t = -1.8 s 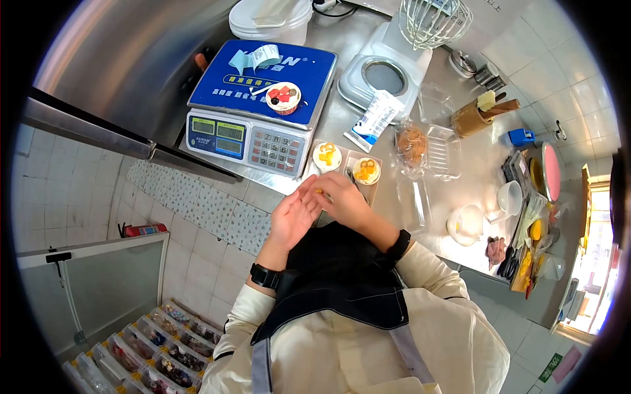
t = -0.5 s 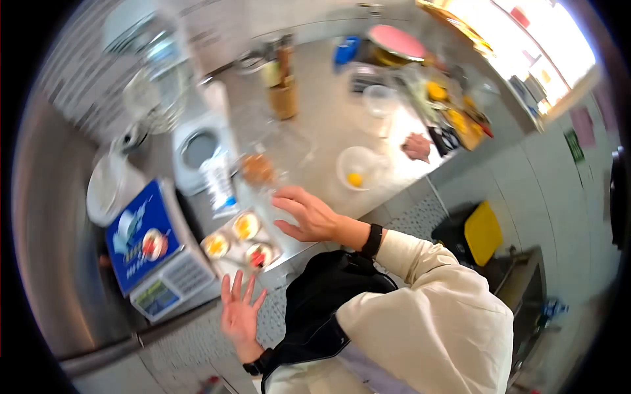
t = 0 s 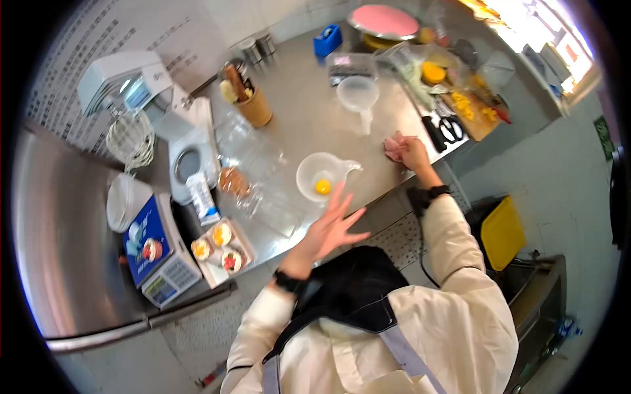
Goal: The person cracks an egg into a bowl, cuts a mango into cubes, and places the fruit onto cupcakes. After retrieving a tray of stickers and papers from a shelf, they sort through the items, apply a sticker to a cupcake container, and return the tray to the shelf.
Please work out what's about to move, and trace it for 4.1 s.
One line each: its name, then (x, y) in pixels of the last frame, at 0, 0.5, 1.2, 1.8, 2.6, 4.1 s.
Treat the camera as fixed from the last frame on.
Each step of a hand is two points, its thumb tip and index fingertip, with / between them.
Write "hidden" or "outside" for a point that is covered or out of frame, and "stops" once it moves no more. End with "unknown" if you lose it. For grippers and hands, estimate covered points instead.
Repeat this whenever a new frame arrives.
pink cloth: (396, 147) (389, 206) (400, 123) (391, 125) stops
strawberry-topped cupcake: (151, 249) (151, 249) (151, 249) (151, 249) (151, 251) (209, 274)
left hand: (341, 206)/(340, 181) (386, 187)/(387, 199) (297, 294)/(294, 281) (250, 327)/(259, 324) (136, 266)/(148, 252) (196, 296)/(200, 289)
right hand: (399, 148)/(399, 146) (395, 215)/(399, 185) (413, 150)/(410, 127) (346, 281)/(333, 279) (140, 229)/(152, 241) (211, 246)/(215, 241)

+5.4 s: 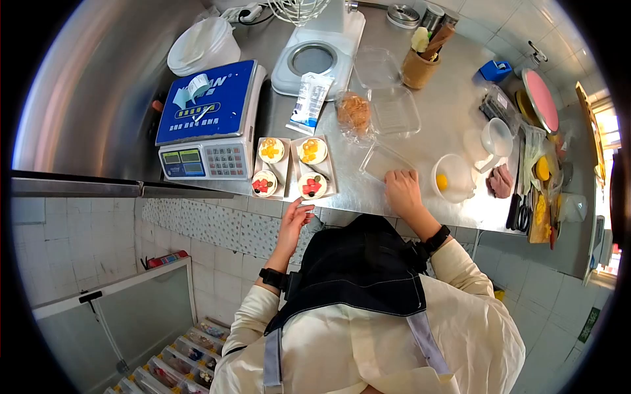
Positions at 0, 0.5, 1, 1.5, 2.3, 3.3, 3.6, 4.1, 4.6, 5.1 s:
clear plastic lid: (385, 164) (393, 160) (406, 155) (403, 175) (323, 209) (282, 212) (301, 211) (302, 214) (307, 199) (340, 183)
clear plastic lid: hidden hidden hidden hidden hidden hidden hidden (413, 159) (427, 152) (427, 152)
left hand: (302, 209)/(300, 194) (321, 206)/(326, 193) (356, 178)/(362, 163) (394, 153)/(394, 135) (286, 221)/(286, 209) (239, 224)/(232, 214) (258, 222)/(252, 212) (260, 225)/(253, 212) (263, 215)/(259, 202) (299, 186)/(301, 164)
right hand: (390, 182)/(391, 180) (392, 176)/(398, 179) (404, 170)/(405, 164) (426, 158)/(429, 159) (373, 176)/(360, 186) (380, 168)/(383, 172) (361, 166)/(361, 171) (375, 173)/(384, 156) (358, 159)/(355, 155) (385, 171)/(382, 165)

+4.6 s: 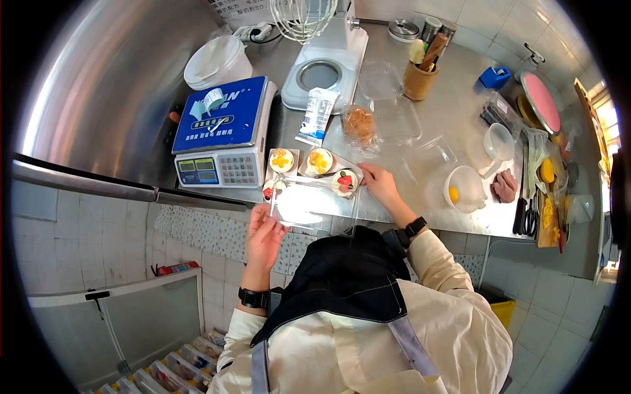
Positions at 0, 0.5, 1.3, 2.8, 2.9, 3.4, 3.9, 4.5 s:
cardboard tray with cupcakes: (331, 172) (331, 172) (331, 172) (331, 172) (331, 172) (331, 172) (331, 172) (353, 187)
clear plastic lid: (314, 206) (346, 190) (352, 179) (354, 186) stops
left hand: (272, 216)/(268, 204) (305, 190)/(307, 170) (320, 181)/(319, 161) (321, 190)/(321, 178) stops
right hand: (363, 168)/(360, 164) (388, 179)/(386, 173) (390, 171)/(386, 168) (386, 179)/(384, 177) stops

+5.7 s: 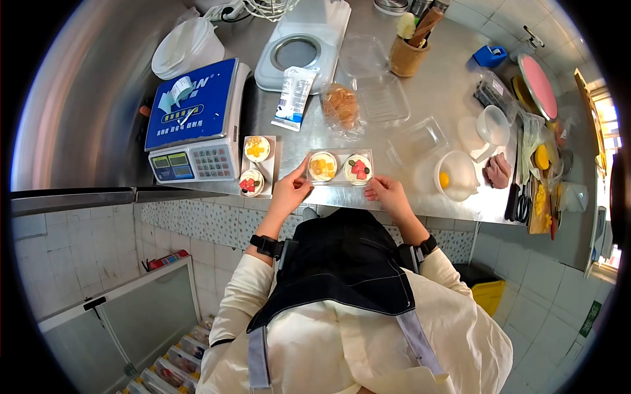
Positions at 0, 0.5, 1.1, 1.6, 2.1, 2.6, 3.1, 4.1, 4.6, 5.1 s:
pink cloth: (498, 170) (498, 170) (498, 170) (498, 170) (498, 170) (498, 170) (498, 170) (494, 170) (482, 244) (362, 186)
left hand: (310, 183)/(306, 156) (308, 184)/(301, 158) (331, 188)/(299, 147) (331, 185)/(301, 146) (326, 186)/(304, 152) stops
right hand: (372, 178)/(366, 178) (372, 169)/(367, 169) (375, 164)/(376, 170) (370, 161)/(371, 166) (372, 162)/(367, 162) (375, 166)/(369, 165) (367, 171)/(360, 171) (494, 177)/(493, 175) (506, 241)/(503, 238) (375, 169)/(368, 175)

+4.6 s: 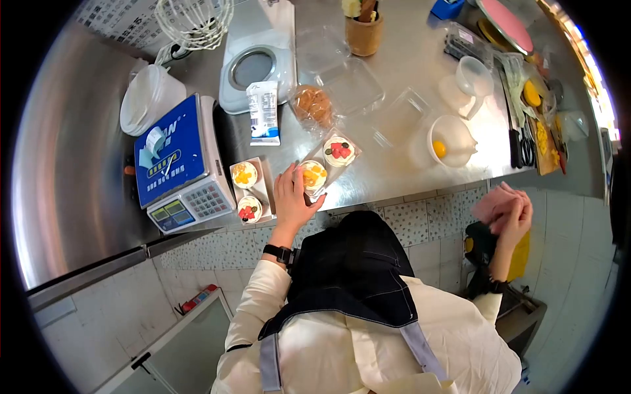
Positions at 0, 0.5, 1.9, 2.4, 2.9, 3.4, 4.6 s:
pink cloth: (495, 206) (357, 178) (516, 150) stops
cardboard tray with cupcakes: (326, 164) (326, 164) (325, 166) (326, 165) (322, 175) (322, 182) (328, 184)
clear plastic lid: (326, 162) (326, 163) (325, 164) (325, 163) (322, 173) (321, 180) (328, 183)
left hand: (321, 193)/(298, 163) (323, 195)/(299, 166) (296, 191)/(296, 188) (305, 193)/(305, 191) (298, 196)/(295, 192) (304, 195)/(284, 172) (312, 198)/(289, 171)
right hand: (519, 196)/(515, 193) (366, 160)/(360, 168) (433, 152)/(427, 138) (358, 152)/(356, 151) (361, 175)/(360, 180) (350, 156)/(351, 159) (360, 163)/(359, 171)

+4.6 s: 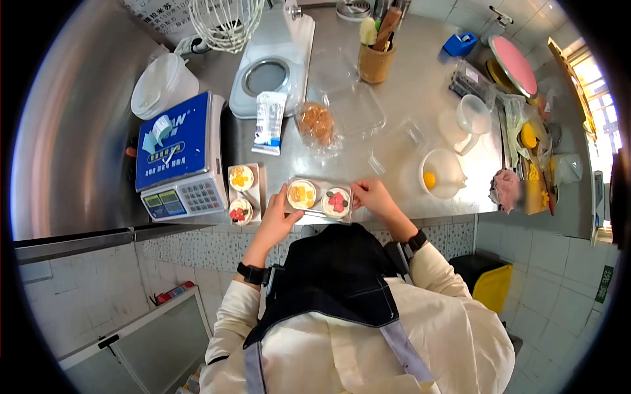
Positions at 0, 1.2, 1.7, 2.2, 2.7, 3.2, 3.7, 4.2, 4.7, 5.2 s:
strawberry-topped cupcake: (240, 212) (240, 212) (240, 212) (240, 212) (240, 212) (251, 212) (258, 209) (251, 207) stops
cardboard tray with cupcakes: (319, 199) (305, 187) stops
cardboard tray with cupcakes: (243, 195) (243, 195) (243, 195) (243, 195) (243, 195) (251, 195) stops
clear plastic lid: (319, 198) (304, 186) stops
clear plastic lid: (397, 148) (387, 155) (250, 195) (258, 187) (255, 191) (258, 189) stops
left hand: (302, 210)/(284, 181) (252, 242)/(238, 215) (233, 232)/(226, 218) (247, 222)/(247, 210) (254, 228)/(228, 209) (253, 223)/(237, 209) (259, 223)/(243, 209) (251, 221)/(240, 209) stops
right hand: (352, 183)/(351, 191) (408, 163)/(405, 146) (250, 167)/(244, 165) (255, 157)/(252, 157) (252, 158)/(251, 160) (253, 152)/(256, 151) (259, 152)/(262, 153) (264, 155)/(267, 157) (263, 157)/(264, 158) (268, 160)/(270, 160)

